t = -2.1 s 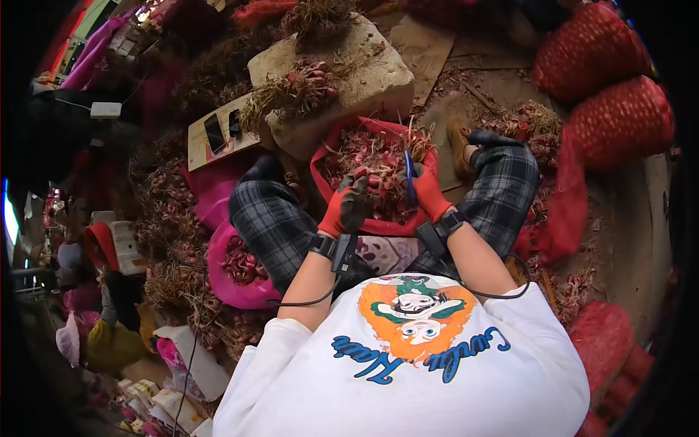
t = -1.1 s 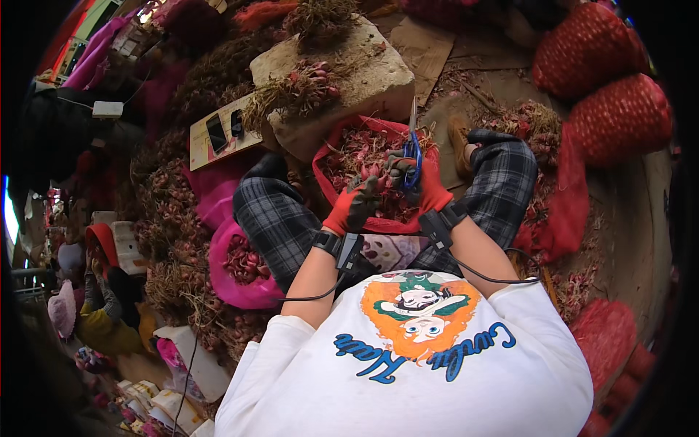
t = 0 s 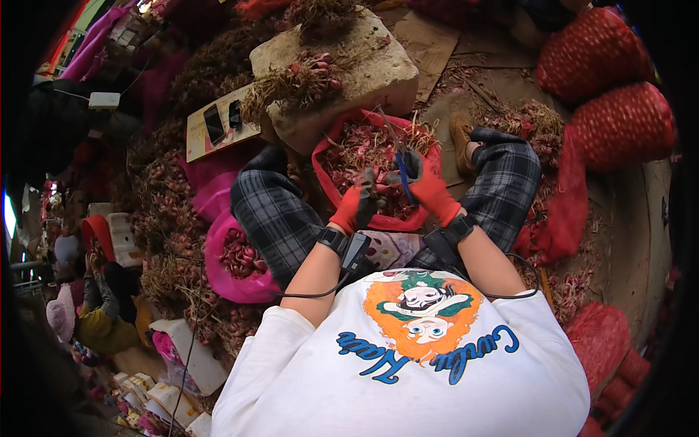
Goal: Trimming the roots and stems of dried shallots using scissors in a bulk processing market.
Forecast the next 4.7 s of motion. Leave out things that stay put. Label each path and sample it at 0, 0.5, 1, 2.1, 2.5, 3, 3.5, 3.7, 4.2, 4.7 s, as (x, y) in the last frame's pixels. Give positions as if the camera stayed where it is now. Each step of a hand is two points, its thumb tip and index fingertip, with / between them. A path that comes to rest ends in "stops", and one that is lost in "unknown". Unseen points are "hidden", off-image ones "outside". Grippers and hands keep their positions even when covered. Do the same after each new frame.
blue-handled scissors: (398, 153) (415, 148) (400, 150) (405, 151) (405, 150) (410, 149) (392, 159) (401, 157) (415, 185) (411, 193)
small shallot cluster with roots: (377, 179) (373, 172) (384, 184) (385, 187) (380, 182) (369, 172) (377, 183) (378, 187) (355, 172) (356, 177)
left hand: (382, 195)/(385, 175) (369, 179)/(377, 173) (386, 196)/(390, 188) (376, 178)/(384, 177) (374, 176)/(380, 176) (358, 167)/(368, 166) (367, 174)/(376, 175) (367, 175)/(375, 179) (346, 160)/(365, 165) (359, 171)/(380, 170)
right hand: (392, 174)/(396, 156) (401, 174)/(401, 164) (393, 180)/(390, 173) (399, 176)/(398, 164) (397, 173)/(394, 163) (403, 171)/(400, 164) (390, 178)/(387, 170) (397, 177)/(389, 177) (418, 210)/(433, 194) (421, 218)/(434, 198)

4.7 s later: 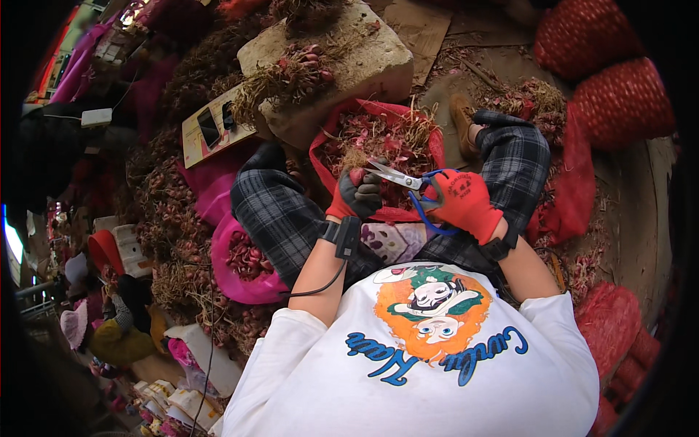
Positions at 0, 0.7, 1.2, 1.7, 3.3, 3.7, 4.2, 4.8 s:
blue-handled scissors: (414, 184) (425, 188) (430, 181) (428, 181) (424, 192) (382, 151) (431, 177) (424, 192)
small shallot cluster with roots: (356, 169) (369, 178) (370, 178) (373, 180) (375, 176) (384, 179) (372, 168) (381, 174)
left hand: (358, 164)/(380, 161) (360, 168)/(383, 179) (364, 168)/(394, 180) (369, 165)/(398, 181) (382, 183)/(383, 168) (389, 195)/(390, 174) (354, 159)/(372, 159) (363, 160)/(375, 166)
right hand: (426, 209)/(438, 187) (449, 204)/(447, 189) (451, 199)/(454, 178) (453, 199)/(456, 177) (424, 211)/(440, 202) (388, 172)/(395, 164) (436, 195)/(442, 186) (430, 211)/(444, 207)

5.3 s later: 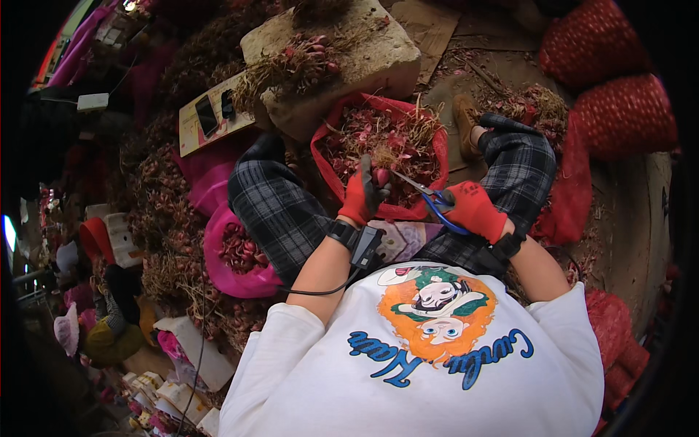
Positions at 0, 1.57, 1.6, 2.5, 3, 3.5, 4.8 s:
blue-handled scissors: (425, 191) (429, 177) (428, 177) (428, 180) (400, 129) (433, 167) (425, 182)
small shallot cluster with roots: (382, 170) (385, 159) (384, 159) (387, 161) (396, 167) (382, 151) (386, 160)
left hand: (378, 168)/(379, 162) (366, 152)/(373, 155) (367, 152)/(374, 155) (372, 154)/(379, 156) (397, 188)/(396, 167) (369, 153)/(373, 148) (371, 157)/(380, 152)
right hand: (434, 211)/(446, 202) (442, 198)/(447, 188) (441, 197)/(446, 187) (440, 202)/(451, 194) (401, 156)/(398, 157) (437, 188)/(443, 183) (432, 203)/(443, 201)

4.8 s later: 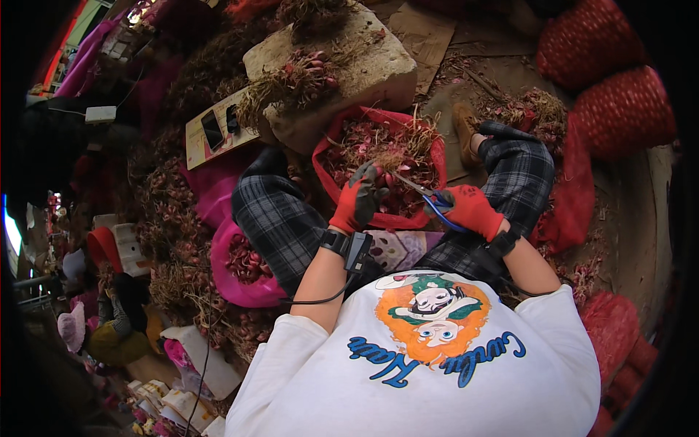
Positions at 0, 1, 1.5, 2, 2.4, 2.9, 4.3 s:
blue-handled scissors: (423, 191) (401, 150) (412, 149) (414, 195) stops
small shallot cluster with roots: (384, 170) (390, 171) (386, 164) (370, 156) (373, 157) (372, 156) (376, 161)
left hand: (370, 168)/(379, 163) (388, 182)/(379, 159) (384, 175)/(385, 162) (374, 170)/(360, 151) (376, 171)/(363, 153) (374, 167)/(365, 153) (377, 168)/(373, 156)
right hand: (430, 211)/(442, 209) (397, 176)/(393, 176) (415, 164)/(414, 173) (419, 213)/(430, 212) (416, 212)/(428, 204) (411, 211)/(417, 215) (417, 212)/(429, 208)

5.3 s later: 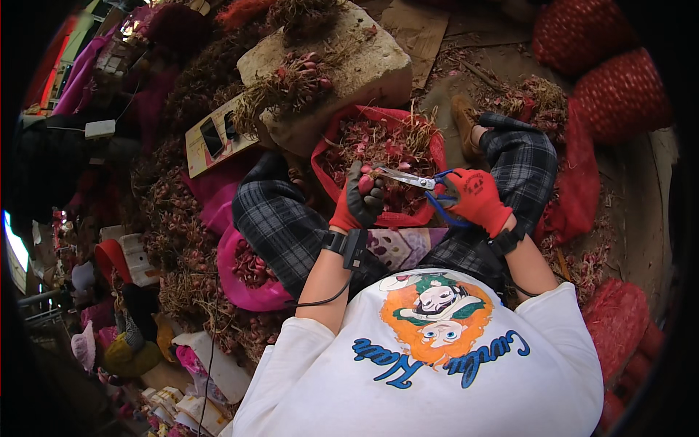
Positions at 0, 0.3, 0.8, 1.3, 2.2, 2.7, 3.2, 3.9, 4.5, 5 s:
blue-handled scissors: (423, 182) (424, 188) (425, 184) (424, 187) (423, 188) (421, 180) (424, 186) (418, 145) (404, 147) (402, 150)
small shallot cluster with roots: (367, 180) (370, 184) (369, 182) (372, 186) (374, 186) (372, 162) (372, 161) (207, 235) hidden hidden
bunch of dried shallots with stems: (286, 84) (286, 84) (286, 84) (286, 84) (286, 84) (286, 84) (286, 84) (286, 84) (288, 89) (274, 100)
left hand: (358, 162)/(373, 170) (362, 166)/(373, 176) (364, 166)/(374, 183) (368, 172)/(381, 182) (372, 171)/(390, 178) (372, 168)/(373, 159) (372, 178)/(365, 155) (213, 235)/(207, 227) (292, 91)/(284, 80) (319, 89)/(324, 75)
right hand: (445, 205)/(445, 180) (450, 208)/(447, 188) (450, 202)/(451, 179) (449, 201)/(451, 185) (443, 206)/(449, 184) (426, 202)/(432, 193) (429, 207)/(427, 202) (413, 168)/(405, 166) (404, 171)/(399, 168) (403, 172)/(401, 165)

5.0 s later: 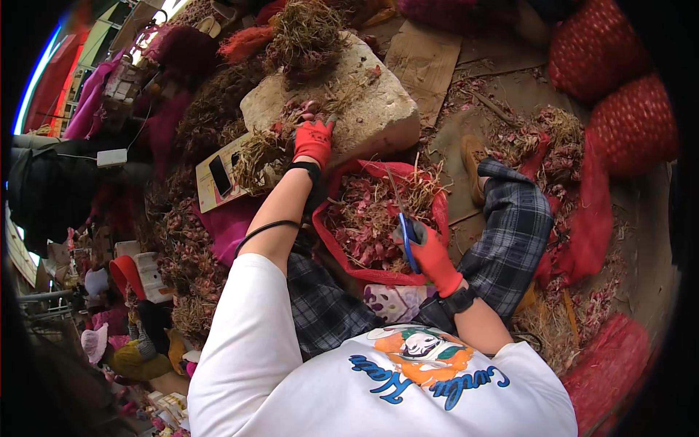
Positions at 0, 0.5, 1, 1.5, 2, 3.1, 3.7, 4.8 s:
blue-handled scissors: (401, 214) (341, 194) (296, 166) (312, 167) (301, 179) (388, 189) (389, 220) (403, 210)
small shallot cluster: hidden hidden hidden hidden hidden (375, 241) (385, 256) (383, 246)
left hand: (321, 138)/(326, 122) (253, 143)/(257, 143) (262, 148)/(270, 147) (267, 161)/(268, 157) (257, 147)/(267, 151) (360, 227)/(379, 226) (371, 233)/(390, 233) (365, 233)/(382, 236)
right hand: (400, 239)/(399, 229) (354, 211)/(347, 217) (303, 170)/(298, 196) (316, 177)/(309, 194) (309, 190)/(299, 205) (382, 229)/(379, 215) (392, 254)/(386, 241) (400, 236)/(398, 230)

